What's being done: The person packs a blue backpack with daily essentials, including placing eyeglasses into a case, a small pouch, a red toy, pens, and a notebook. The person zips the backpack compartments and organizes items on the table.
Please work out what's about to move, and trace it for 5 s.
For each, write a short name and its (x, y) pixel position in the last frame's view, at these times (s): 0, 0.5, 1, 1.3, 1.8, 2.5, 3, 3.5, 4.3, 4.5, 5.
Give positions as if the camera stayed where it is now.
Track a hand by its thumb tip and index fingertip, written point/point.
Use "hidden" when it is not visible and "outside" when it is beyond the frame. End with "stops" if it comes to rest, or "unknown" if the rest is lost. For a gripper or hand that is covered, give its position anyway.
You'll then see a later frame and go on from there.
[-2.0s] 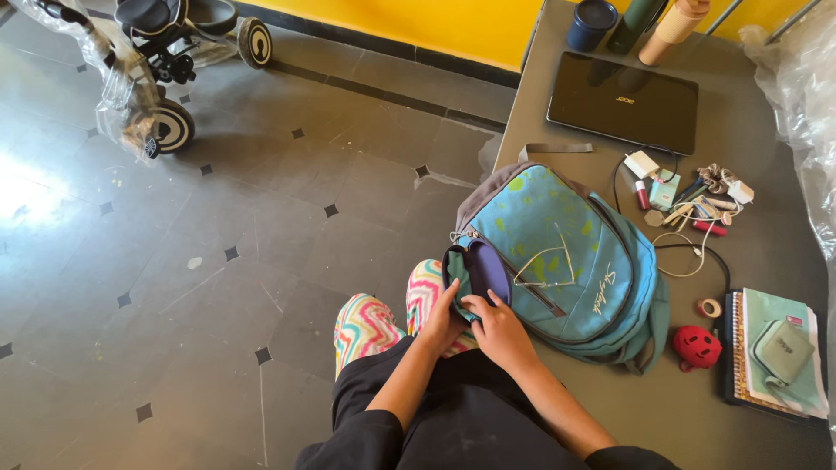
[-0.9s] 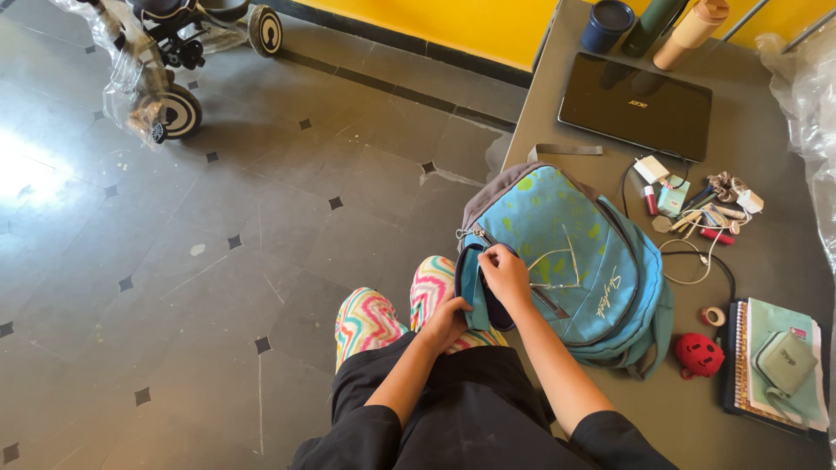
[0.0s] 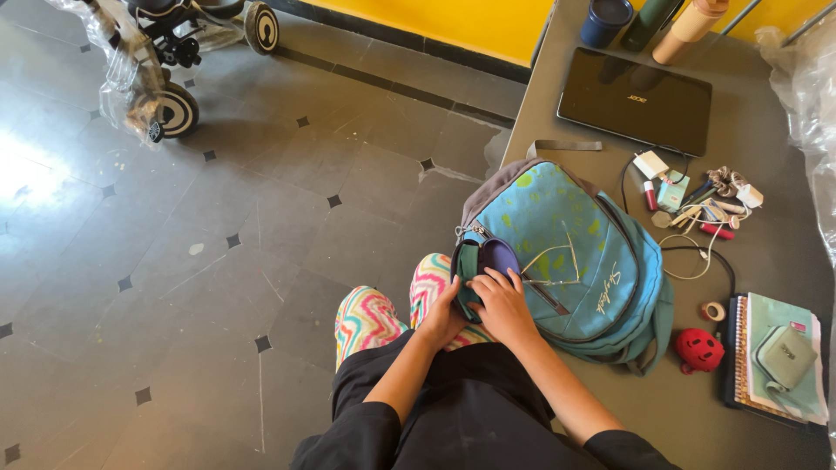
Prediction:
dark blue glasses case: (485, 272) (479, 278) (494, 270) (543, 280) (568, 300) stops
clear-framed eyeglasses: (553, 269) (547, 272) (565, 283) (647, 284) (576, 290) (308, 341) (134, 346) outside outside outside outside
left hand: (454, 278)/(474, 278) (454, 281)/(471, 277) (474, 268)/(468, 265) (529, 280)/(517, 273) (515, 267)/(506, 251) (215, 362)/(233, 352) (43, 367)/(65, 348) outside outside outside outside
right hand: (471, 304)/(469, 285) (565, 254)/(568, 253) (592, 279)/(595, 274) (672, 284)/(677, 276) (625, 278)/(626, 268) (359, 287)/(361, 270) (195, 290)/(179, 286) (57, 205)/(50, 202) outside outside outside

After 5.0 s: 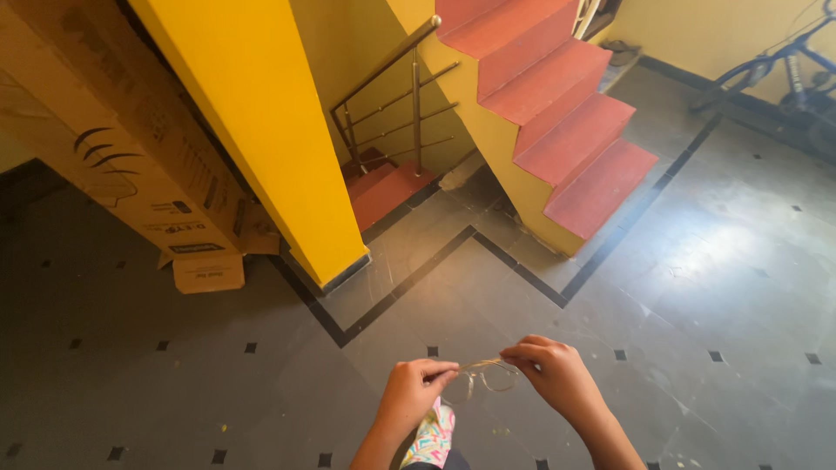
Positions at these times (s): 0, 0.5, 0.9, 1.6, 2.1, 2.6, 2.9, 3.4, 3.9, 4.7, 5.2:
clear-framed eyeglasses: (478, 376) (443, 281) (419, 238) (341, 169) (268, 135) (205, 196) (163, 259) (217, 373) outside outside hidden
left hand: (453, 374)/(454, 365) (439, 278)/(438, 277) (414, 238)/(411, 235) (334, 167)/(333, 167) (260, 132)/(258, 134) (195, 196)/(194, 197) (154, 253)/(149, 256) (203, 371)/(193, 381) outside outside unknown
right hand: (511, 357)/(505, 352) (458, 268)/(453, 265) (426, 223)/(422, 219) (414, 145)/(411, 143) (345, 93)/(341, 86) (209, 149)/(200, 149) (158, 238)/(159, 251) (203, 369)/(221, 375) outside outside unknown

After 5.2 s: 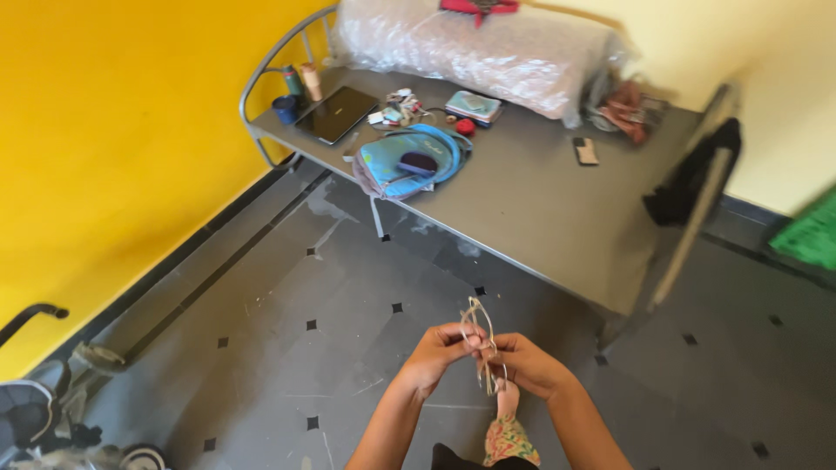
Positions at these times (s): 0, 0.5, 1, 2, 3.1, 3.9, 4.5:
dark blue glasses case: (418, 163) (418, 163) (418, 163) (418, 163) (391, 178) (409, 176) (407, 175)
clear-framed eyeglasses: (483, 346) (459, 264) (439, 208) (411, 164) (374, 127) (399, 186) (395, 189)
left hand: (478, 340)/(483, 338) (455, 259)/(456, 253) (378, 261)/(379, 262) (409, 204)/(405, 209) (375, 208)/(372, 211) (376, 208)/(384, 205) (384, 202)/(382, 206)
right hand: (486, 349)/(478, 352) (469, 267)/(463, 273) (439, 207)/(435, 217) (408, 162)/(407, 167) (390, 133)/(383, 132) (410, 173)/(404, 175) (407, 176)/(401, 177)

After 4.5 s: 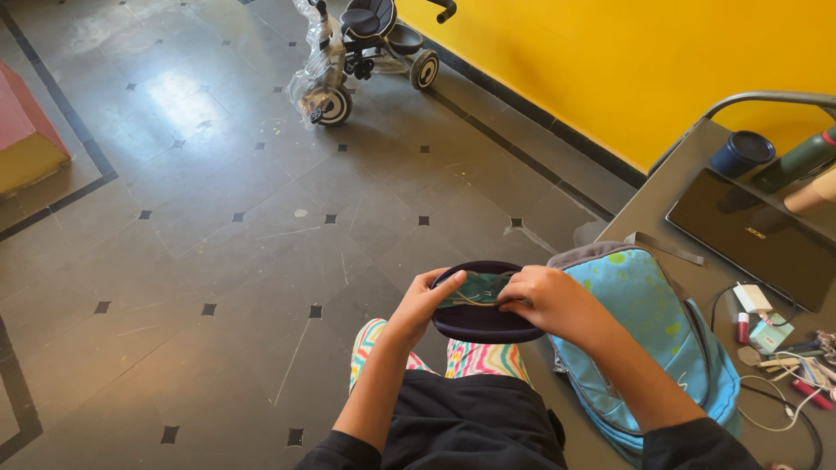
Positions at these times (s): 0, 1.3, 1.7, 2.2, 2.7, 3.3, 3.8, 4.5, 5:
dark blue glasses case: (483, 303) (477, 281) (455, 265) (461, 262) (452, 259) (469, 278) (485, 295) (671, 400) outside
left hand: (458, 275)/(469, 278) (476, 288)/(471, 268) (434, 257)/(462, 245) (444, 263)/(465, 240) (451, 252)/(454, 238) (468, 278)/(480, 267) (485, 324)/(480, 270) (559, 436)/(585, 354) (645, 433)/(643, 409)
right hand: (504, 311)/(501, 301) (520, 297)/(519, 285) (488, 328)/(511, 290) (480, 330)/(493, 308) (491, 330)/(491, 312) (510, 300)/(519, 284) (514, 300)/(522, 289) (618, 329)/(601, 316) outside/(657, 455)

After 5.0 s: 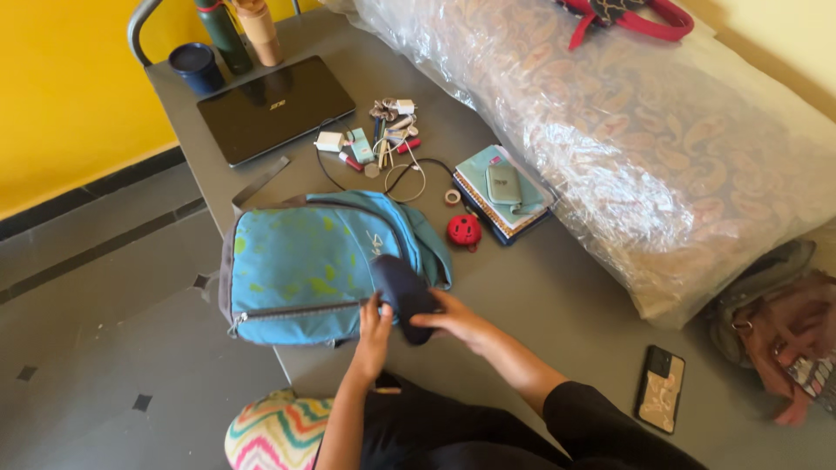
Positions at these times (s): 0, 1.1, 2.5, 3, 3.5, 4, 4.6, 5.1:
dark blue glasses case: (405, 298) (488, 236) (441, 276) stops
blue backpack: (329, 268) (329, 268) (317, 323) (309, 328) (287, 327) (277, 337) (287, 334) (278, 334)
left hand: (391, 309)/(379, 291) (369, 369)/(371, 360) (384, 391)/(367, 373) (371, 353)/(361, 351) (195, 316)/(185, 311) (198, 317)/(178, 298) (173, 326)/(156, 304) (216, 332)/(202, 312)
right hand: (418, 320)/(417, 297) (499, 266)/(523, 238) (415, 321)/(411, 303) (410, 318)/(406, 295) (391, 311)/(390, 292) (312, 328)/(278, 318) (306, 281)/(288, 267) (355, 319)/(330, 305)

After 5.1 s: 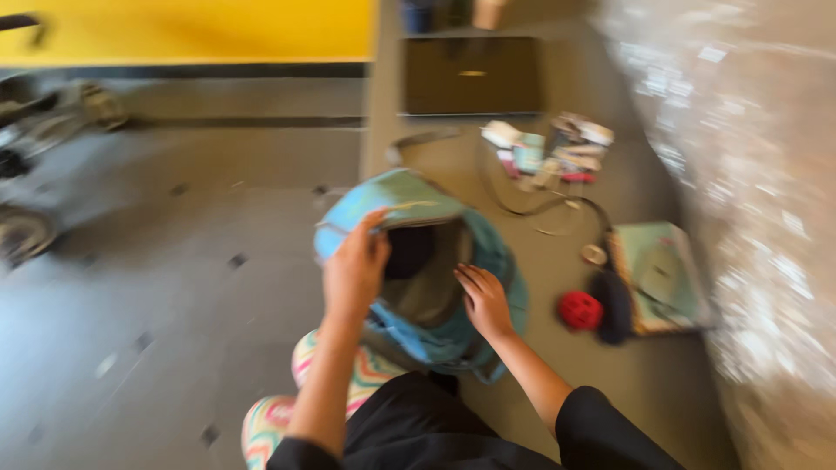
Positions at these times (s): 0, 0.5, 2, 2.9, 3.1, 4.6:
dark blue glasses case: (610, 307) (628, 308) hidden hidden hidden hidden
blue backpack: (425, 272) (436, 275) (419, 258) (432, 265) (441, 259) (434, 262)
red round toy: (579, 311) (579, 311) (579, 311) (579, 311) (579, 311) (595, 304)
left hand: (382, 241)/(381, 218) (395, 245)/(411, 216) (379, 256)/(414, 212) (446, 320)/(477, 295) (453, 341)/(476, 319) (443, 337)/(434, 316)
right hand: (469, 294)/(457, 270) (634, 308)/(660, 306) (423, 206)/(427, 188) (528, 339)/(542, 321) (516, 329)/(544, 311) (573, 308)/(613, 290)

